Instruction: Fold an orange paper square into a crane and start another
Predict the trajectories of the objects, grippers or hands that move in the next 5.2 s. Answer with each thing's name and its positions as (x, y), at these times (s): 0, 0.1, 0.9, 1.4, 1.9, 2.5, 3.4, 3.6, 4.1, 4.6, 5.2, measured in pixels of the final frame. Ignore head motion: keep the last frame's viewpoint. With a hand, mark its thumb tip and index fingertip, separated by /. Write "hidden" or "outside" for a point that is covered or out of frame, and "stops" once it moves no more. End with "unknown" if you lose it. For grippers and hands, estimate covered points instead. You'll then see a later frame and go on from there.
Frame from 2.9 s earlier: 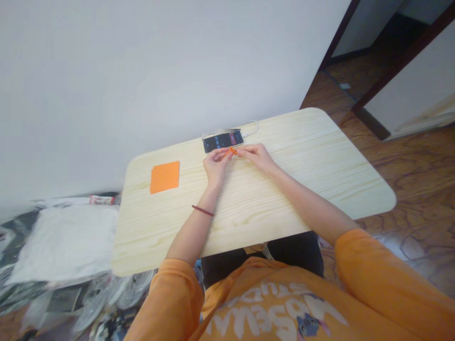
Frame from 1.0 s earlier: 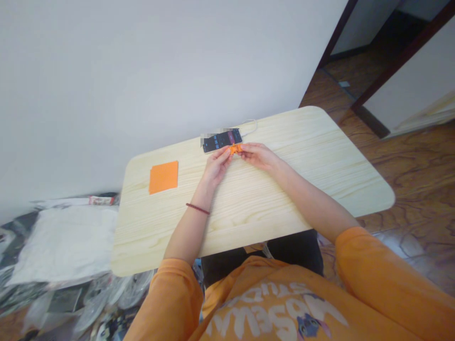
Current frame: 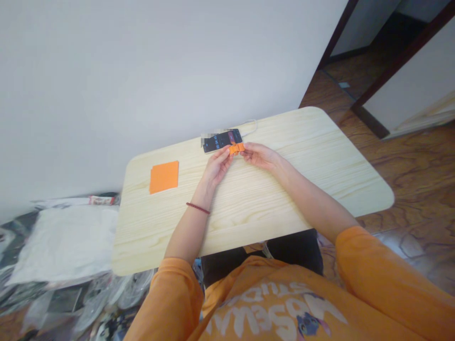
orange paper crane: (237, 149) (237, 149) (238, 146) (238, 155) (235, 156) (236, 160) (235, 163) (235, 163) (234, 161) stops
left hand: (230, 150)/(230, 147) (230, 151)/(230, 147) (229, 150)/(227, 143) (238, 156)/(237, 153) (237, 154)/(236, 154) (240, 156)/(236, 158) (241, 159)/(238, 161) (241, 157)/(238, 159) (239, 155)/(237, 156) (239, 154)/(237, 154) (235, 155)/(235, 155)

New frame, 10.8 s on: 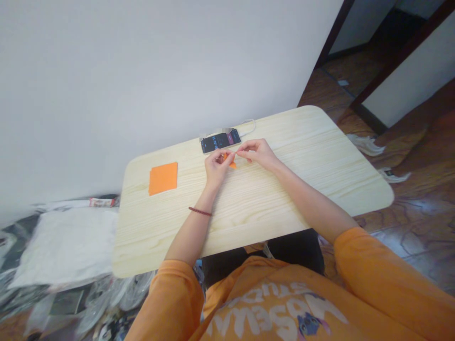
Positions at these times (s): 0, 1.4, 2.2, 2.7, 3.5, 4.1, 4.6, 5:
orange paper crane: (230, 161) (233, 162) (235, 160) (237, 149) (239, 154) (237, 150) (240, 158) (272, 131)
left hand: (235, 153)/(233, 155) (237, 154)/(236, 157) (237, 155)/(236, 157) (234, 149)/(230, 148) (235, 154)/(228, 151) (229, 151)/(226, 147) (231, 151)/(229, 145) (233, 153)/(230, 146)
right hand: (235, 154)/(238, 154) (236, 154)/(238, 153) (238, 152)/(238, 154) (243, 144)/(244, 146) (241, 151)/(242, 152) (243, 151)/(245, 151) (242, 152)/(240, 151) (275, 130)/(274, 129)

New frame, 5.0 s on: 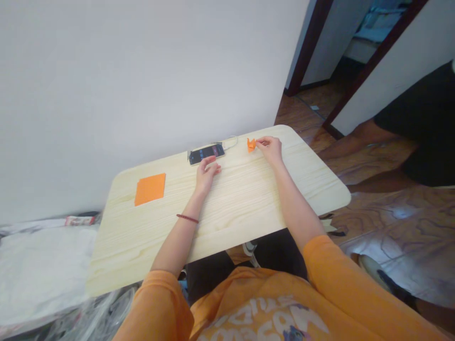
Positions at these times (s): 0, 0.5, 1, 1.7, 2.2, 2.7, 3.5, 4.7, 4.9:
orange paper crane: (251, 145) (260, 148) stops
orange paper square: (151, 189) (151, 189) (151, 189) (147, 189) (151, 187) (149, 186) (195, 152) (217, 167) (217, 167)
left hand: (218, 164)/(215, 158) (220, 166)/(218, 160) (202, 165)/(202, 162) (163, 181)/(167, 186) (153, 184)/(156, 182) (156, 183)/(151, 184) (188, 152)/(188, 153) (217, 169)/(214, 165) (220, 171)/(215, 168)
right hand: (255, 144)/(254, 144) (262, 150)/(264, 147) (231, 156)/(232, 156) (207, 174)/(206, 173) (207, 175)/(206, 173) (206, 175)/(206, 173) (216, 155)/(213, 134) (221, 161)/(227, 156) (222, 160)/(227, 152)

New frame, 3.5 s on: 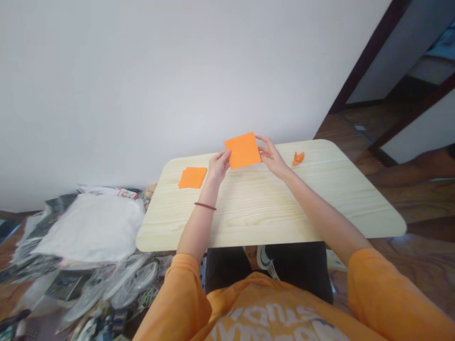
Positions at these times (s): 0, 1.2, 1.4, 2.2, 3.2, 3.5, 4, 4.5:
orange paper square: (242, 151) (258, 167) (258, 166) (256, 167) (257, 173) stops
left hand: (231, 150)/(230, 152) (254, 170)/(250, 167) (256, 172)/(251, 169) (253, 168)/(249, 166) (251, 166)/(249, 162) stops
right hand: (256, 157)/(256, 138) (259, 163)/(264, 160) (260, 162)/(264, 156) (257, 166)/(256, 164) stops

